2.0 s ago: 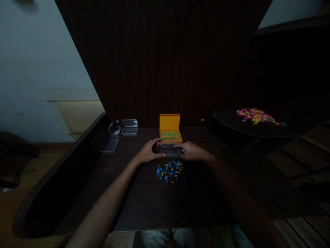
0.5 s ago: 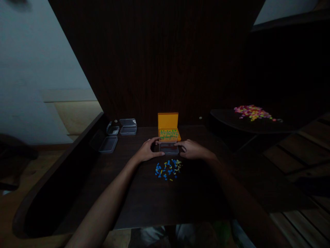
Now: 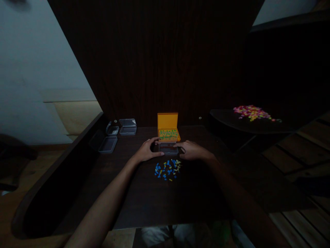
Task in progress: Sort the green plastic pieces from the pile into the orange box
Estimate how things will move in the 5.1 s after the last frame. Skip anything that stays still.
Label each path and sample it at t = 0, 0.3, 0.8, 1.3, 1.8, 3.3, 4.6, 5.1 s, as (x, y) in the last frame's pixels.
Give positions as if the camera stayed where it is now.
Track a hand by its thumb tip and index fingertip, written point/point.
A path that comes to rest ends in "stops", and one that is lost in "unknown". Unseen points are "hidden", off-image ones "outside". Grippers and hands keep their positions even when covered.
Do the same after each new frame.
right hand: (181, 156)/(172, 148) (181, 155)/(173, 148) (179, 155)/(174, 150) (179, 155)/(174, 148) (178, 156)/(171, 149) (180, 174)/(176, 175) (178, 171)/(174, 170) (172, 172)/(168, 169)

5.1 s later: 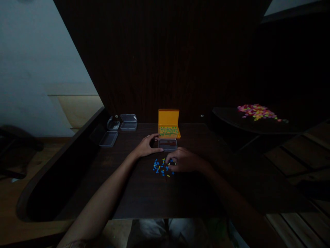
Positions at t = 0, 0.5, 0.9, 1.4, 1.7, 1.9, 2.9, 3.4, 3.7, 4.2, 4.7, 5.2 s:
small dark plastic piece: hidden hidden (159, 163) (171, 143) (169, 142) (169, 142) (168, 142) (167, 144) (167, 145) (167, 147) hidden hidden
right hand: (170, 168)/(166, 165) (158, 177)/(159, 176) (159, 164)/(159, 165) (171, 144)/(171, 141) (170, 142)/(168, 141) (169, 142)/(168, 141) (169, 142)/(167, 143) (168, 146)/(167, 147) (168, 147)/(167, 147) (169, 148)/(168, 148) (172, 145)/(168, 147) (173, 146)/(167, 148)

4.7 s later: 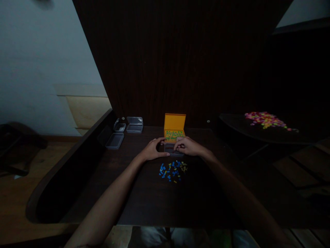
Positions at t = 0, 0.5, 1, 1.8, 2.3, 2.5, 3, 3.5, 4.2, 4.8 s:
right hand: (178, 150)/(174, 152) (179, 150)/(173, 152) (180, 149)/(174, 150) (179, 149)/(173, 150) (166, 174)/(162, 173) (166, 172)/(162, 171) (169, 171)/(164, 170) (168, 168)/(165, 169) (174, 163)/(171, 165) (176, 172)/(170, 173)

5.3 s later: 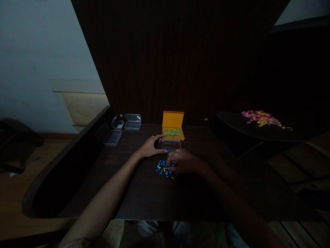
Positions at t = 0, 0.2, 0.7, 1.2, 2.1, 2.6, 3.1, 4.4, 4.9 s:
small dark plastic piece: hidden hidden hidden hidden (167, 163) (173, 148) (168, 148) stops
right hand: (170, 169)/(169, 168) (171, 169)/(169, 168) (172, 168)/(169, 169) (170, 169)/(169, 168) (169, 165)/(169, 167) (174, 148)/(172, 151) (170, 148)/(170, 151) (172, 149)/(167, 150) (170, 149)/(167, 149)

